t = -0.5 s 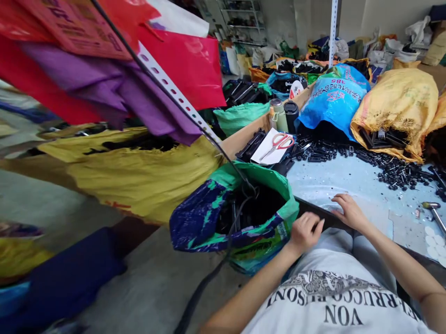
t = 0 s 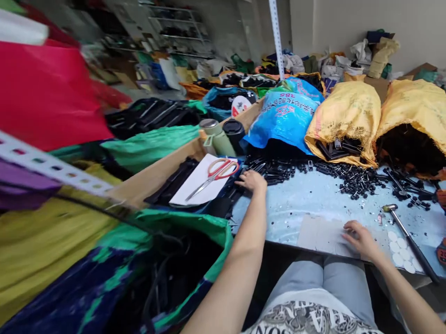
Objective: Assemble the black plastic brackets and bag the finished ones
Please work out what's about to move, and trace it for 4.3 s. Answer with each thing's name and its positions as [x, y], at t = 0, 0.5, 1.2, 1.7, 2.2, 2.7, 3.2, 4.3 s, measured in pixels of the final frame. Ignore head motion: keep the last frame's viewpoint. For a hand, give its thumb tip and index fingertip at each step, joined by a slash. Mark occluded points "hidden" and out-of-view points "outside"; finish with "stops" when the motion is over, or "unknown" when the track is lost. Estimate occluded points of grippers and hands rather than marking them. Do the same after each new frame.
black plastic bracket housing: hidden hidden [345, 196] [366, 238] [362, 237] [348, 227] [351, 215] [341, 225]
short black plastic lever: hidden [325, 217] [320, 214] [317, 223] [316, 222] [333, 215] [339, 215] hidden
left hand: [284, 166]/[277, 161] [327, 219]/[331, 213] [322, 217]/[324, 209] [314, 229]/[315, 224] [315, 229]/[316, 223] [334, 217]/[337, 208] [339, 220]/[342, 208] [334, 225]/[345, 221]
right hand: [344, 232]/[343, 229] [345, 154]/[345, 146] [339, 192]/[337, 187] [371, 251]/[370, 235] [361, 251]/[358, 230] [345, 211]/[338, 204] [344, 221]/[341, 204] [402, 181]/[399, 183]

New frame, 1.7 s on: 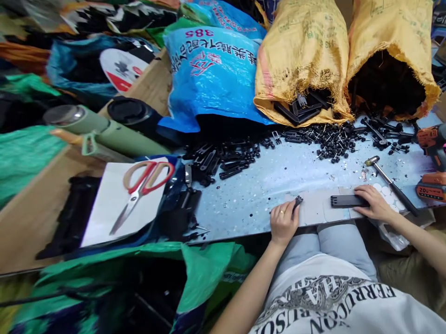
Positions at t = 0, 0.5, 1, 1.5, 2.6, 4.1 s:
black plastic bracket housing: [350, 200] [345, 201] [329, 200] [330, 190] [323, 197] [314, 200]
short black plastic lever: [297, 202] [296, 202] [311, 191] [318, 192] hidden hidden
left hand: [295, 209]/[295, 203] [296, 209]/[296, 202] [312, 195]/[314, 184] [318, 199]/[319, 184] [315, 199]/[326, 191] [325, 201]/[326, 190]
right hand: [356, 210]/[353, 196] [346, 213]/[341, 195] [324, 185]/[315, 177] [324, 197]/[317, 179] [378, 133]/[375, 135] [351, 194]/[352, 189]

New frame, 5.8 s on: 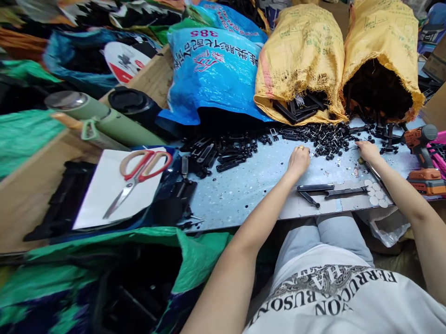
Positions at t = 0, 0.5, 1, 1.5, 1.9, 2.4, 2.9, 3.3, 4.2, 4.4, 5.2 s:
black plastic bracket housing: [316, 187] [316, 188] [318, 190] [317, 189] [317, 190] [317, 191] [317, 187] [321, 212] [292, 158] stops
black plastic bracket housing: hidden hidden hidden hidden hidden hidden hidden hidden hidden [325, 108] [332, 181]
long black plastic strip: [346, 193] [346, 193] [346, 193] [346, 193] [345, 191] [343, 192] [339, 190] [341, 215] hidden hidden hidden
left hand: [309, 155]/[309, 152] [294, 188]/[297, 185] [294, 189]/[304, 189] [303, 193]/[306, 185] [333, 199]/[330, 185] [334, 199]/[328, 186] [329, 196]/[325, 187] [321, 199]/[316, 208] [300, 149]/[290, 142] [278, 135]/[271, 134] [277, 154]/[278, 149]
right hand: [360, 148]/[356, 145] [340, 176]/[336, 176] [335, 185]/[333, 188] [337, 194]/[330, 182] [337, 197]/[332, 184] [340, 196]/[331, 187] [339, 195]/[345, 185] [347, 216]/[351, 207] unknown

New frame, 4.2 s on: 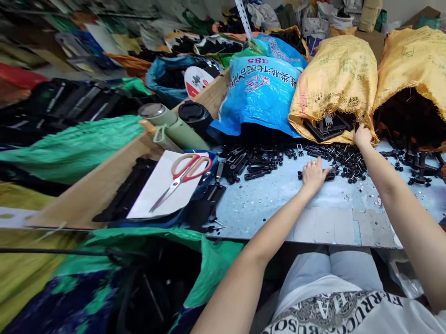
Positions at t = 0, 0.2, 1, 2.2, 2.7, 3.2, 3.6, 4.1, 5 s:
black plastic bracket housing: hidden [354, 127] [356, 206] [349, 209] [353, 210] [344, 202] [341, 211] [334, 212] [335, 212]
short black plastic lever: hidden hidden hidden [332, 203] [334, 206] [330, 210] [328, 213] [328, 231] [327, 231]
left hand: [326, 166]/[316, 158] [306, 149]/[300, 148] [304, 170]/[306, 165] [333, 205]/[335, 193] [336, 208]/[338, 194] [335, 204]/[336, 188] [331, 211]/[329, 195] [332, 214]/[335, 207] [349, 171]/[348, 166]

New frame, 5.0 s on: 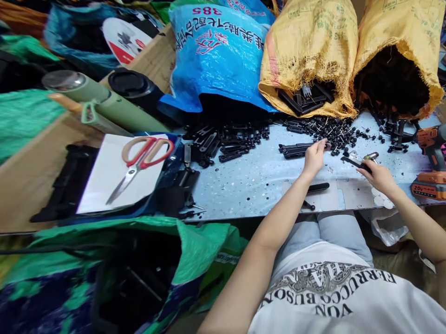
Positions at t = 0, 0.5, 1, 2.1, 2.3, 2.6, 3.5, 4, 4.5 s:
black plastic bracket housing: [316, 187] [308, 195] [304, 196] [302, 184] [301, 184] [302, 183] [307, 184] [306, 184] [302, 194]
long black plastic strip: [356, 164] [338, 197] [334, 197] [332, 182] [331, 182] [332, 182] [342, 185] [342, 183] [334, 190]
small hammer with black handle: [374, 160] [374, 160] [374, 160] [374, 160] [374, 160] [374, 160] [391, 180] [388, 179] [390, 182]
left hand: [326, 145]/[327, 141] [334, 208]/[327, 187] [329, 204]/[324, 183] [308, 186]/[310, 180] [308, 185]/[311, 179] [309, 184]/[310, 172] [363, 212]/[353, 182] [322, 184]/[315, 179] [325, 196]/[320, 181]
right hand: [358, 172]/[359, 167] [338, 201]/[341, 196] [336, 200]/[340, 195] [334, 186]/[338, 184] [334, 185]/[339, 184] [335, 185]/[338, 183] [377, 202]/[369, 205] [375, 183]/[377, 175] [334, 191]/[335, 188]

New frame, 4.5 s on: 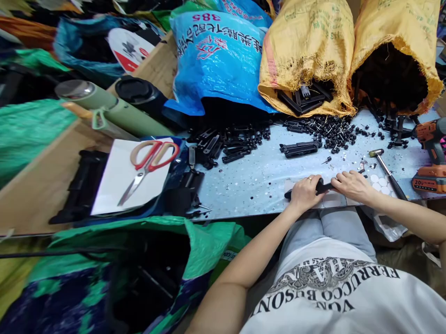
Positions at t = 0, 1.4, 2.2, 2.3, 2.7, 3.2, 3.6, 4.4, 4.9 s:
black plastic bracket housing: [304, 191] [325, 182] [328, 182] [328, 181] [326, 183] [327, 185] [325, 184] [328, 184] [321, 187]
long black plastic strip: [334, 185] [348, 190] [348, 190] [348, 190] [353, 188] [350, 188] [356, 187] [346, 190] [344, 191]
left hand: [327, 193]/[321, 178] [311, 168]/[310, 168] [312, 182]/[315, 176] [311, 181]/[314, 175] [343, 194]/[336, 178] [343, 192]/[337, 180] [329, 193]/[324, 195] [332, 194]/[331, 182] [327, 175]/[319, 181]
right hand: [335, 188]/[336, 185] [346, 149]/[345, 147] [344, 179]/[341, 177] [344, 179]/[340, 176] [347, 190]/[341, 176] [347, 191]/[340, 179] [333, 191]/[325, 177] [344, 192]/[348, 178] [343, 190]/[355, 186]

